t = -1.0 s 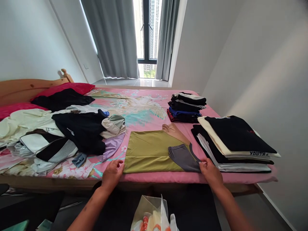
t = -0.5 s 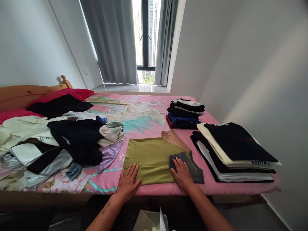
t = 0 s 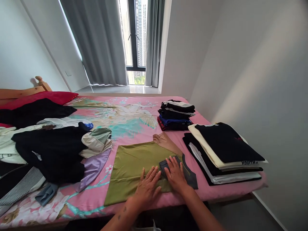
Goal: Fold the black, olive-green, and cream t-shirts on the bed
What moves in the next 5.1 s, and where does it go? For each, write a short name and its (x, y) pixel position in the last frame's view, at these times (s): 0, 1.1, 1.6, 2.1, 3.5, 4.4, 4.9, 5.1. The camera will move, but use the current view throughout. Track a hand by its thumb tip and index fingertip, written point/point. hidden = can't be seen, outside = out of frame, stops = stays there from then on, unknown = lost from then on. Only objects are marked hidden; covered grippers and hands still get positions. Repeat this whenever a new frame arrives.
olive-green t-shirt with panda patch: (148, 167) (143, 169) (146, 170) (149, 170) (150, 173) (149, 178) (151, 175) (148, 175)
left hand: (161, 187)/(163, 172) (132, 154)/(130, 146) (121, 150)/(125, 145) (116, 155)/(120, 155) (118, 158)/(119, 158) (115, 176)/(119, 173) (139, 180)/(143, 167) (164, 178)/(164, 161)
right hand: (166, 168)/(166, 159) (151, 151)/(151, 144) unknown

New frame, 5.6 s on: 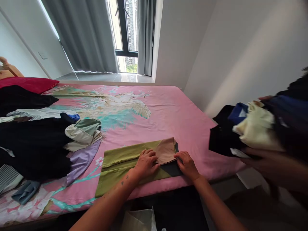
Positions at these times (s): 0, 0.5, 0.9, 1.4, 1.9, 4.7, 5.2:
olive-green t-shirt with panda patch: (140, 166) (139, 165) (138, 164) (142, 165) (147, 166) (168, 156) (167, 157)
left hand: (159, 165)/(160, 158) (165, 149)/(169, 145) (167, 151)/(169, 145) (164, 155)/(164, 146) (133, 171)/(132, 157) (174, 152)/(170, 141) (175, 153)/(172, 143)
right hand: (179, 159)/(175, 157) (175, 156)/(173, 155) (165, 151)/(161, 144) (172, 143)/(171, 137) (158, 154)/(160, 145) unknown

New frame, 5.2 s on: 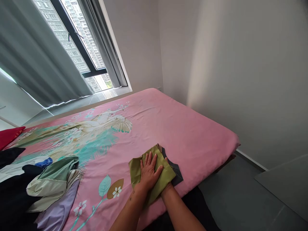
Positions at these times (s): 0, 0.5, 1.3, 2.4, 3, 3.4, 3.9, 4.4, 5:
olive-green t-shirt with panda patch: (155, 173) (153, 174) (153, 177) (150, 179) (148, 184) (149, 187) (95, 157) (118, 193) (120, 214)
left hand: (162, 166)/(157, 154) (164, 170)/(159, 156) (128, 160)/(134, 158) (152, 218)/(148, 193) (136, 213)/(134, 215) (136, 217)/(136, 213) (76, 178)/(83, 170) outside/(108, 221) (114, 230)/(109, 210)

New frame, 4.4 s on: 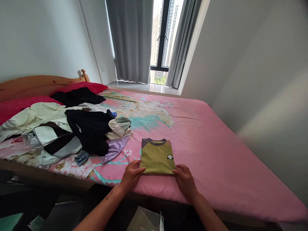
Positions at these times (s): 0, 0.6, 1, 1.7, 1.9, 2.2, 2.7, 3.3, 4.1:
olive-green t-shirt with panda patch: (157, 157) (156, 170) (155, 170) (155, 172) (155, 171) (157, 171) (157, 172) (157, 171) (161, 149)
left hand: (140, 170)/(146, 168) (150, 175)/(150, 162) (151, 165)/(151, 154) (153, 177)/(150, 161) (147, 172)/(143, 158) (134, 183)/(133, 180) (140, 186)/(140, 194) (143, 186)/(142, 186) (139, 153)/(144, 144)
right hand: (177, 173)/(173, 170) (163, 169)/(165, 159) (163, 160)/(165, 152) (159, 170)/(166, 160) (166, 168)/(171, 159) (185, 191)/(185, 186) (178, 192)/(178, 195) (174, 187)/(175, 186) (183, 152)/(182, 152)

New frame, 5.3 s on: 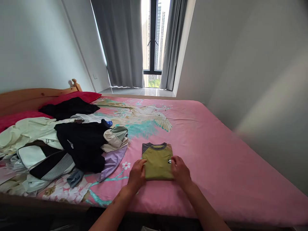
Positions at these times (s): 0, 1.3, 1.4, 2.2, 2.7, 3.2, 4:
olive-green t-shirt with panda patch: (157, 162) (158, 162) (158, 162) (164, 196) (199, 216) (243, 147) (229, 163)
left hand: (144, 166)/(147, 160) (143, 179)/(149, 171) (144, 179)/(149, 172) (151, 225)/(150, 217) (183, 213)/(183, 204) (235, 156)/(227, 149) (186, 171)/(186, 170)
right hand: (173, 161)/(171, 159) (178, 179)/(172, 171) (179, 177)/(173, 170) (182, 197)/(176, 190) (223, 202)/(208, 194) (279, 154)/(267, 149) (262, 178)/(261, 179)

